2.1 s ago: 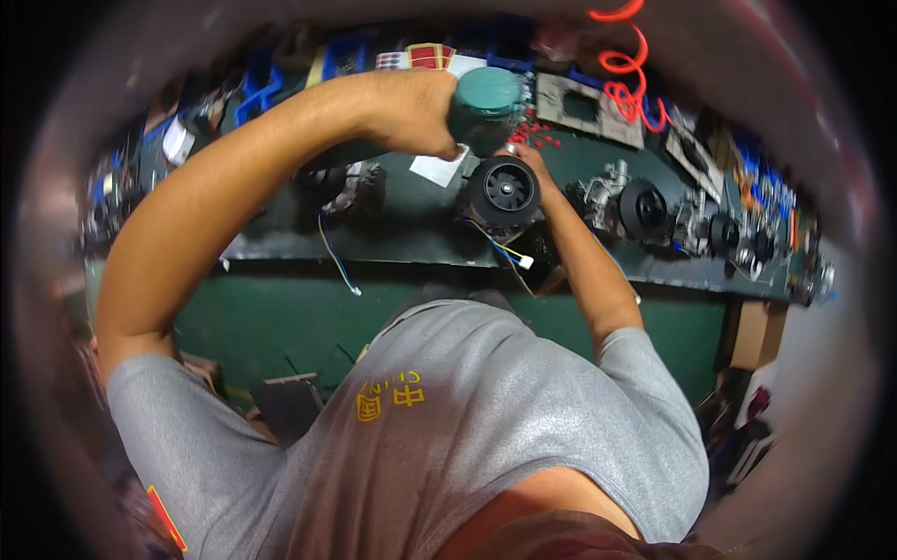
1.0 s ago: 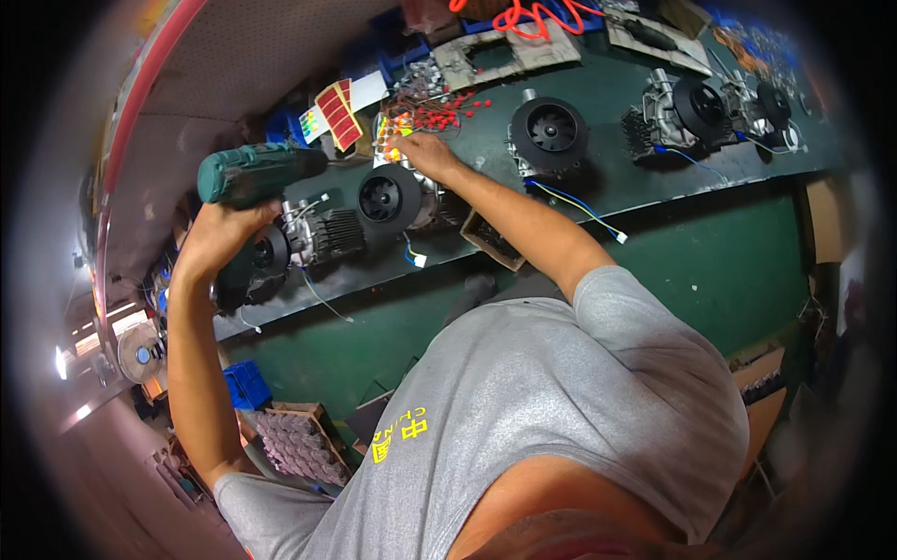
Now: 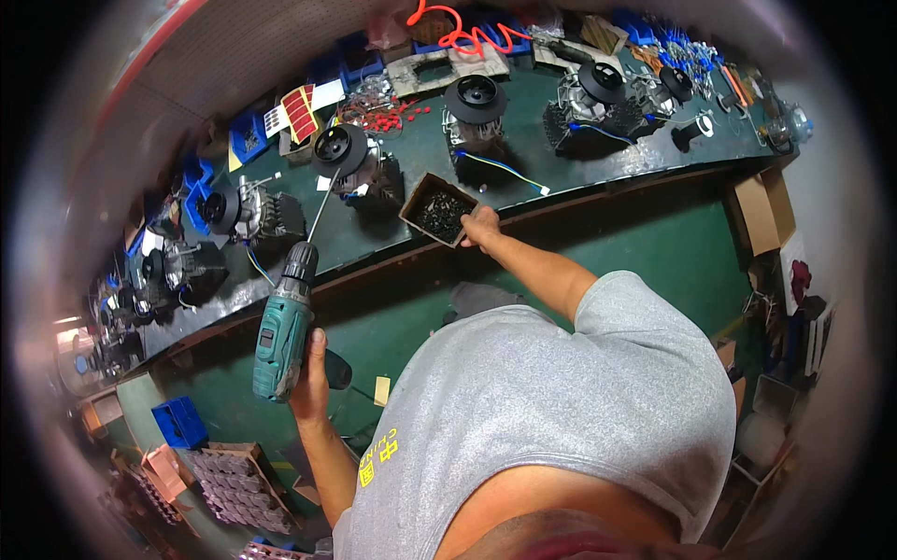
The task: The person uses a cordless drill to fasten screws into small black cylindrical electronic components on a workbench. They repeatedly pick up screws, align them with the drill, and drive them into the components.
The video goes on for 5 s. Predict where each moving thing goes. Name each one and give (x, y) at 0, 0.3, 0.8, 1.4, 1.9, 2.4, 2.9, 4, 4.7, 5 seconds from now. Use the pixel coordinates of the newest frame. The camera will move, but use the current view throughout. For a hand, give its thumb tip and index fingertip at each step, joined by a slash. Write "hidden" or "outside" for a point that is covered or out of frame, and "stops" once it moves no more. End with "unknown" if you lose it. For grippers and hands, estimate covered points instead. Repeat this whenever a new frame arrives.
teal cordless drill: (286, 325) (298, 356) (340, 311) (462, 179) (453, 169) (453, 169) (415, 69) (463, 25) (466, 32) (471, 32)
small cardboard box of screws: (439, 210) (496, 233) (540, 169) stops
small dark screw: hidden hidden hidden hidden (517, 132) (517, 116) (504, 82) hidden hidden hidden
left hand: (313, 332)/(301, 321) (330, 360)/(319, 346) (384, 312)/(368, 290) (503, 193)/(479, 174) (490, 188)/(472, 174) (486, 187)/(468, 177) (446, 100)/(428, 90) (478, 51)/(465, 43) (478, 59)/(465, 55) (484, 57)/(473, 51)
right hand: (465, 217)/(471, 222) (521, 240)/(519, 238) (555, 182)/(557, 189) (525, 192)/(516, 189) (524, 136)/(515, 132) (525, 117)/(514, 113) (507, 103)/(493, 96) (487, 111)/(479, 97) (481, 124)/(478, 112) (480, 123)/(477, 111)

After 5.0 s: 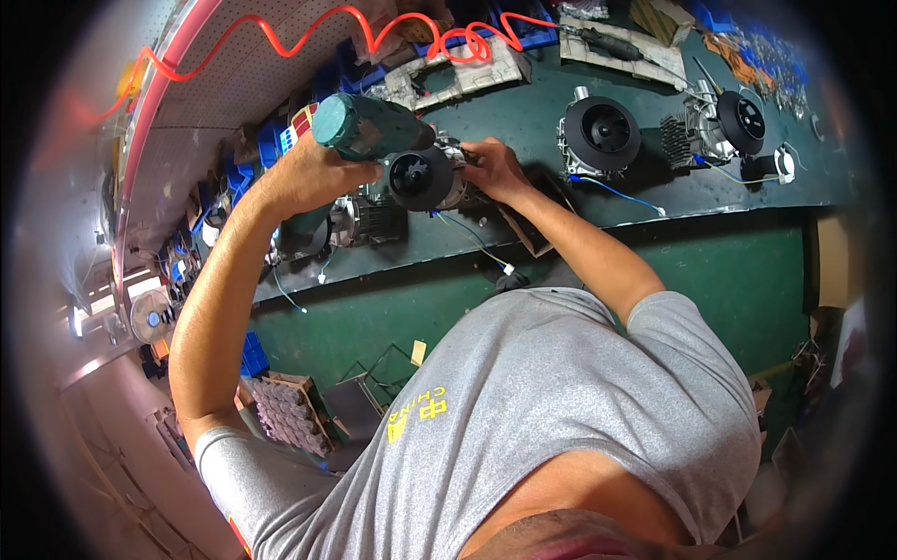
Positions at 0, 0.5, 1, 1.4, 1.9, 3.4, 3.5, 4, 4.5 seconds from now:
teal cordless drill: (367, 127) (306, 159) (300, 309) (317, 329) (348, 329) (346, 312) (341, 310) (316, 208) (333, 203)
small dark screw: hidden hidden hidden (538, 198) (431, 228) (419, 213) (418, 214) hidden hidden
left hand: (378, 170)/(379, 148) (353, 189)/(338, 156) (337, 312)/(326, 290) (346, 335)/(335, 318) (370, 346)/(367, 330) (365, 325)/(360, 312) (359, 323)/(354, 308) (326, 253)/(331, 221) (334, 250)/(343, 215)
right hand: (460, 169)/(461, 150) (535, 225)/(526, 215) (544, 223)/(540, 217) (535, 204)/(540, 194) (442, 223)/(435, 227) (426, 215)/(421, 213) (429, 218)/(425, 216) (481, 198)/(489, 190) (480, 199)/(488, 191)

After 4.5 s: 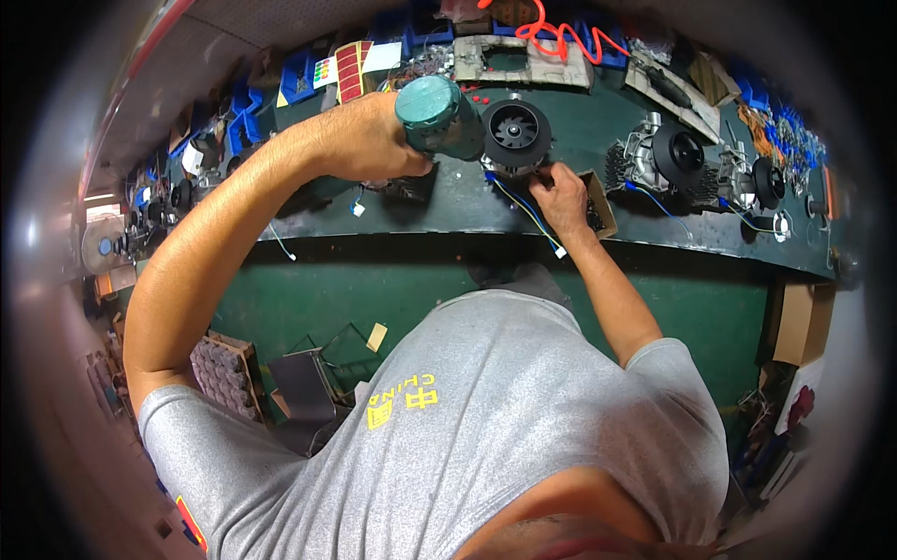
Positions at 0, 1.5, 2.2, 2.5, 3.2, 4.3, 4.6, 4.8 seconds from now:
teal cordless drill: (439, 118) (451, 151) (361, 312) (422, 327) (428, 348) (447, 313) (447, 308) (441, 306)
left hand: (422, 169)/(438, 137) (414, 214)/(410, 188) (397, 332)/(381, 301) (457, 342)/(434, 317) (464, 356)/(439, 337) (480, 332)/(469, 317) (480, 329)/(470, 311) (473, 327)/(463, 308)
right hand: (537, 179)/(547, 174) (551, 160)/(565, 138) (578, 209)/(577, 194) (573, 208)/(572, 203) (572, 207)/(569, 201) (557, 191)/(550, 183) stops

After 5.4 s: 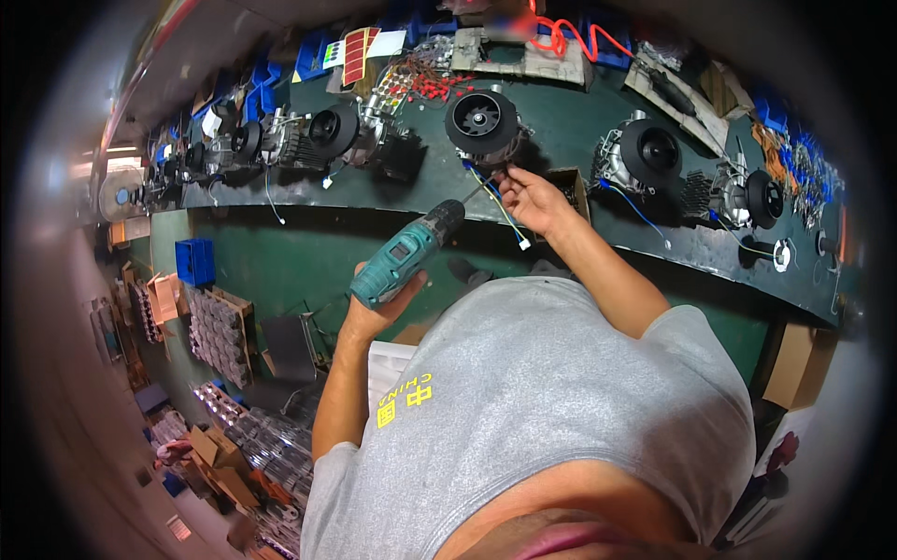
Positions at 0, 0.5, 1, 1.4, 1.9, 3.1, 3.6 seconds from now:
teal cordless drill: (404, 255) (404, 192) (447, 117) (452, 119) (461, 115) (286, 211) (309, 209)
metal motor assembly with black fan: (485, 130) (485, 131) (489, 132) (488, 130) (491, 128) (508, 131) (508, 131)
left hand: (423, 276)/(416, 267) (421, 227)/(422, 195) (444, 162)/(453, 132) (448, 163)/(459, 132) (459, 164)/(464, 135) (305, 236)/(303, 212) (320, 236)/(324, 211)
right hand: (510, 167)/(505, 171) (503, 174)/(535, 143) (479, 170)/(529, 127) (481, 171)/(529, 126) (493, 169)/(527, 118) (581, 208)/(578, 194) (473, 179)/(474, 163)

